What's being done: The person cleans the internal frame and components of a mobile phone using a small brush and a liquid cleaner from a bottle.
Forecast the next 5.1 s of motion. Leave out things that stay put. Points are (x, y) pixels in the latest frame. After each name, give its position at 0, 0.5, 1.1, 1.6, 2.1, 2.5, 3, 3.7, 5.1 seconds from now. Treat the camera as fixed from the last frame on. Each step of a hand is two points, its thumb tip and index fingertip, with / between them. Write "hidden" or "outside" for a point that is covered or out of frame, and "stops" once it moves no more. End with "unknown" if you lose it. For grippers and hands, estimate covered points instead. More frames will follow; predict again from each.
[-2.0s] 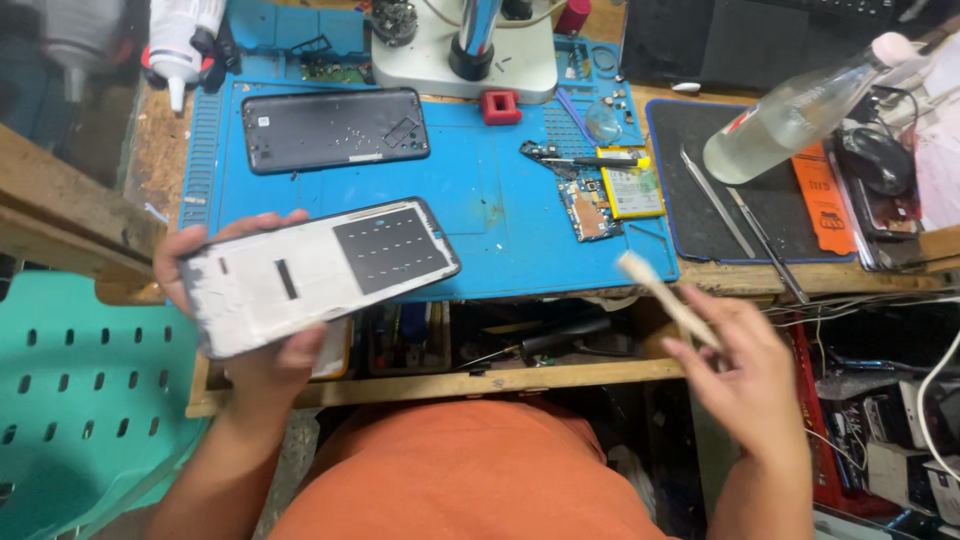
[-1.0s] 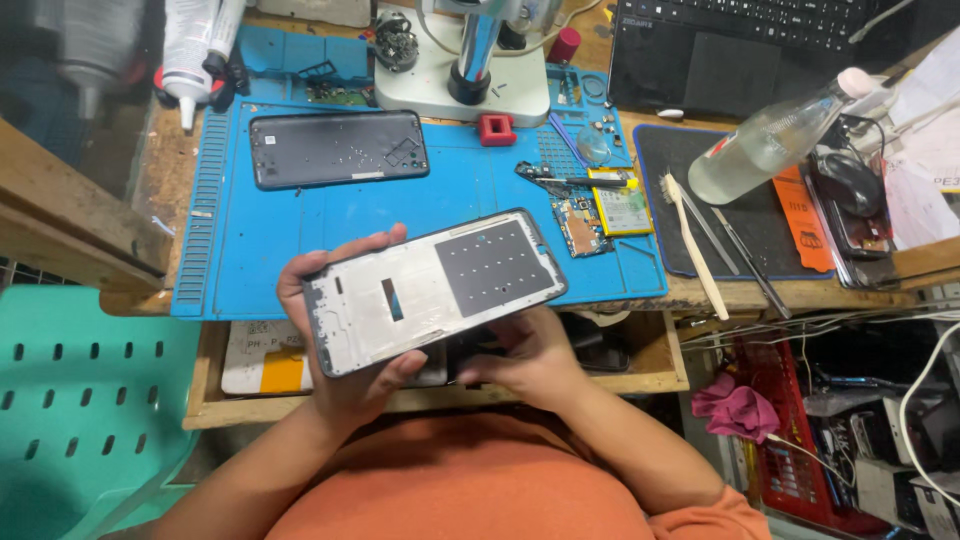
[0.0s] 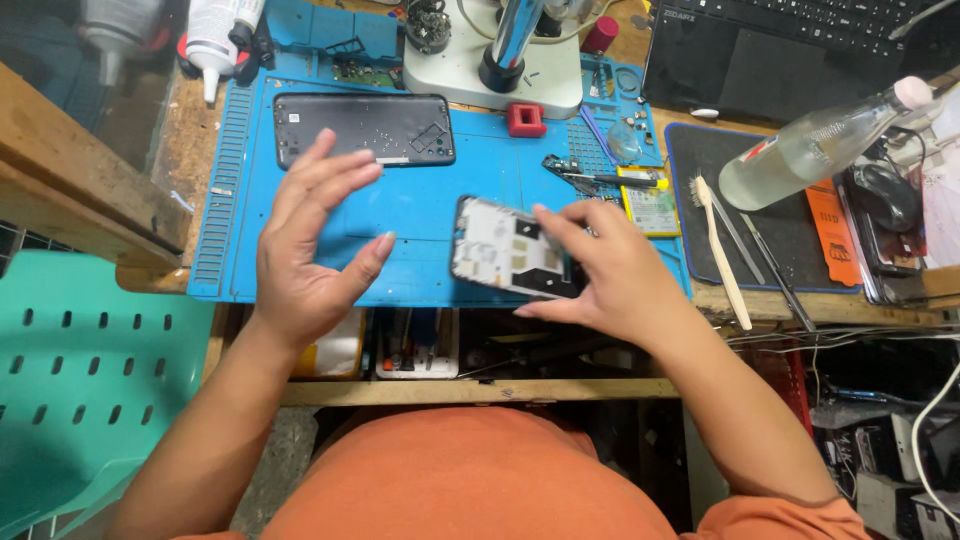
phone internal frame: (518, 251) (495, 253) (516, 248) (529, 242) (527, 222) stops
phone motherboard with copper shield: (609, 228) (609, 228) (609, 228) (609, 228) (609, 228) (617, 232) (574, 242) (514, 300) (507, 292)
left hand: (394, 239)/(373, 171) (425, 274)/(418, 239) (451, 256)/(497, 231) (469, 235)/(477, 221) (445, 212)/(448, 194) (444, 201)/(451, 169) (461, 237)/(457, 190) (473, 321)/(473, 206) (489, 315)/(489, 240)
right hand: (531, 314)/(539, 212) (625, 217)/(627, 199) (663, 236)/(659, 217) (642, 253)/(636, 239) (630, 277)/(628, 199) (625, 277)/(608, 195) (578, 290)/(580, 191) (531, 332)/(519, 201) (573, 303)/(531, 248)

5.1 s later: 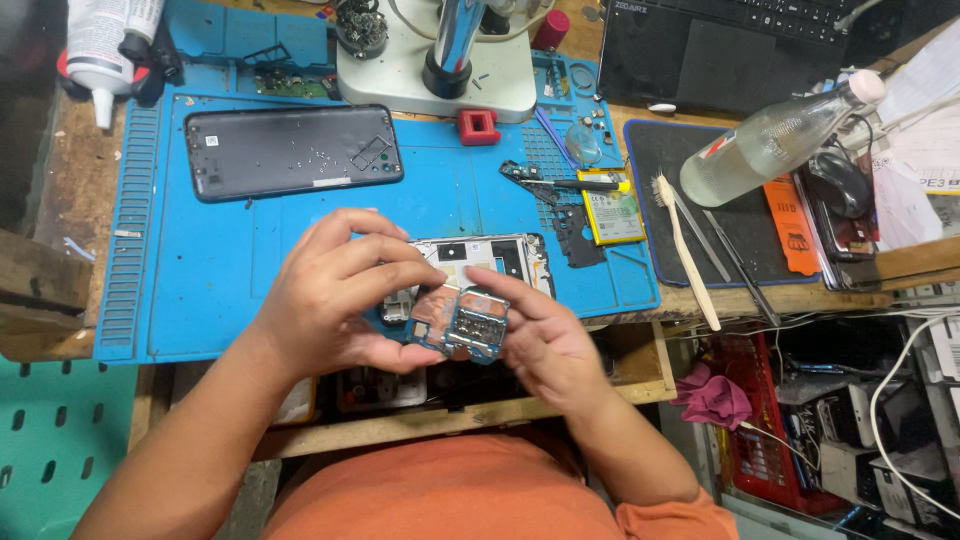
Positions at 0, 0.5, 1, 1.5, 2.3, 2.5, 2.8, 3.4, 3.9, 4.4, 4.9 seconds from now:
cream toothbrush: (686, 253) (684, 251) (634, 302) (645, 278) (637, 287) (643, 288) (632, 295) (642, 278) (652, 277) (643, 285) (653, 289)
phone motherboard with copper shield: (458, 322) (585, 312) (572, 298) stops
left hand: (438, 352)/(431, 273) (572, 342)/(566, 276) (546, 323)/(551, 274) (549, 326)/(556, 277) (549, 325)/(552, 277) (546, 326)/(551, 276) (545, 327)/(553, 275) (543, 328)/(552, 279) (546, 327)/(555, 277) stops
right hand: (526, 336)/(482, 272) (687, 267)/(695, 250) (651, 313)/(625, 293) (668, 294)/(629, 272) (672, 287)/(631, 274) (673, 286)/(636, 270) (658, 297)/(625, 291) (658, 278)/(626, 269) (674, 289)/(640, 268) (668, 284)/(633, 271) (683, 302)/(647, 282)

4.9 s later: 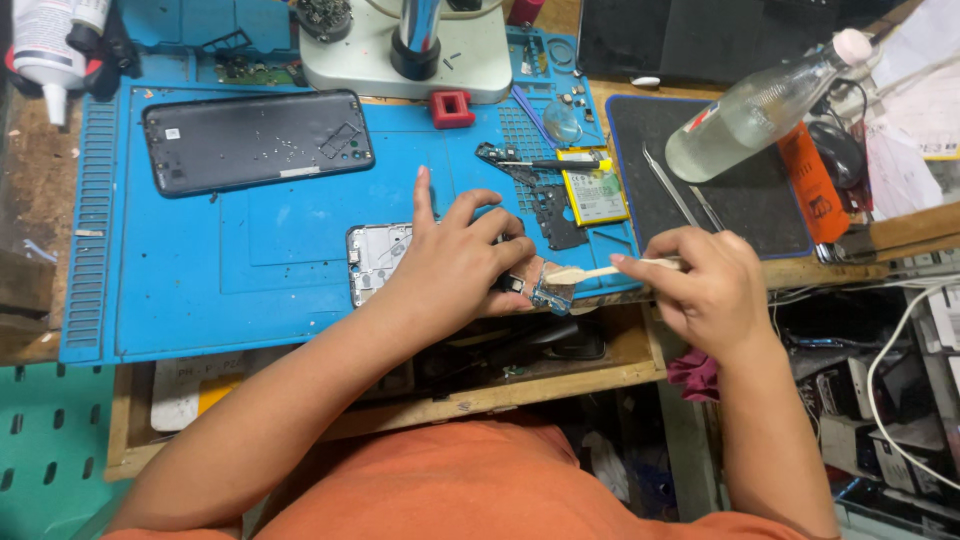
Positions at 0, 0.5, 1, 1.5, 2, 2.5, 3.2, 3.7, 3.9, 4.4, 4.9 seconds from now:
right hand: (659, 282)/(619, 263) (658, 284)/(629, 264) (637, 286)/(608, 269) (643, 287)/(616, 267) (639, 287)/(613, 269) (635, 286)/(607, 266) (645, 285)/(616, 268) (651, 281)/(617, 263) (644, 282)/(613, 261) (643, 282)/(611, 262) (655, 286)/(618, 264)

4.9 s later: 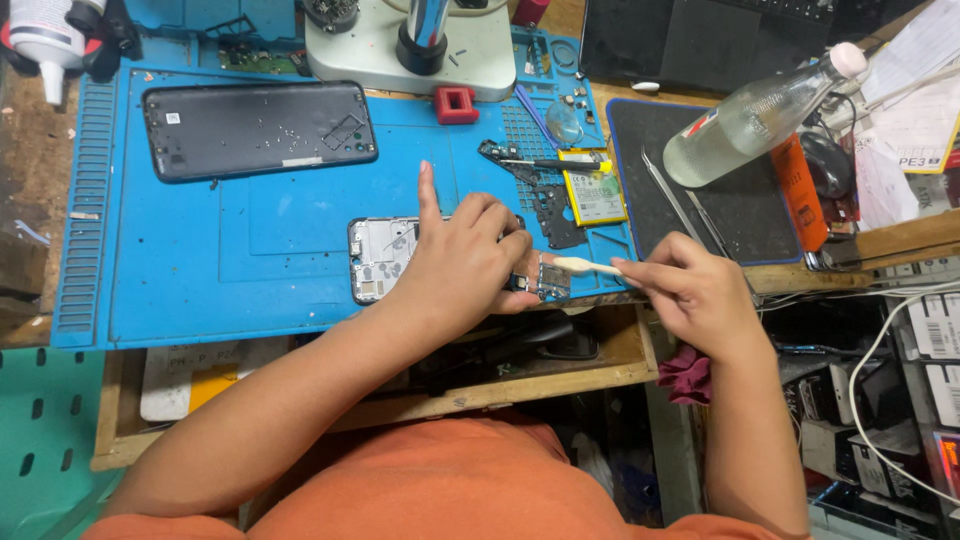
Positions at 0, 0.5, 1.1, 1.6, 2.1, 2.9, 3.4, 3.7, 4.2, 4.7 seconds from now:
cream toothbrush: (624, 272) (620, 267) (598, 279) (603, 260) (591, 268) (602, 259) (602, 274) (598, 271) (616, 251) (708, 211)
left hand: (527, 304)/(517, 254) (528, 306)/(521, 251) (529, 303)/(519, 256) (527, 303)/(523, 252) (522, 303)/(522, 254) (524, 301)/(525, 250) (524, 303)/(525, 247) (524, 303)/(526, 246) (525, 302)/(521, 257) (543, 303)/(532, 241)
right hand: (654, 286)/(619, 264) (639, 279)/(604, 253) (632, 287)/(592, 269) (638, 264)/(595, 257) (635, 277)/(594, 265) (633, 272)/(597, 255) (630, 278)/(603, 264) (637, 276)/(599, 261) (644, 263)/(611, 245) (724, 246)/(718, 213)

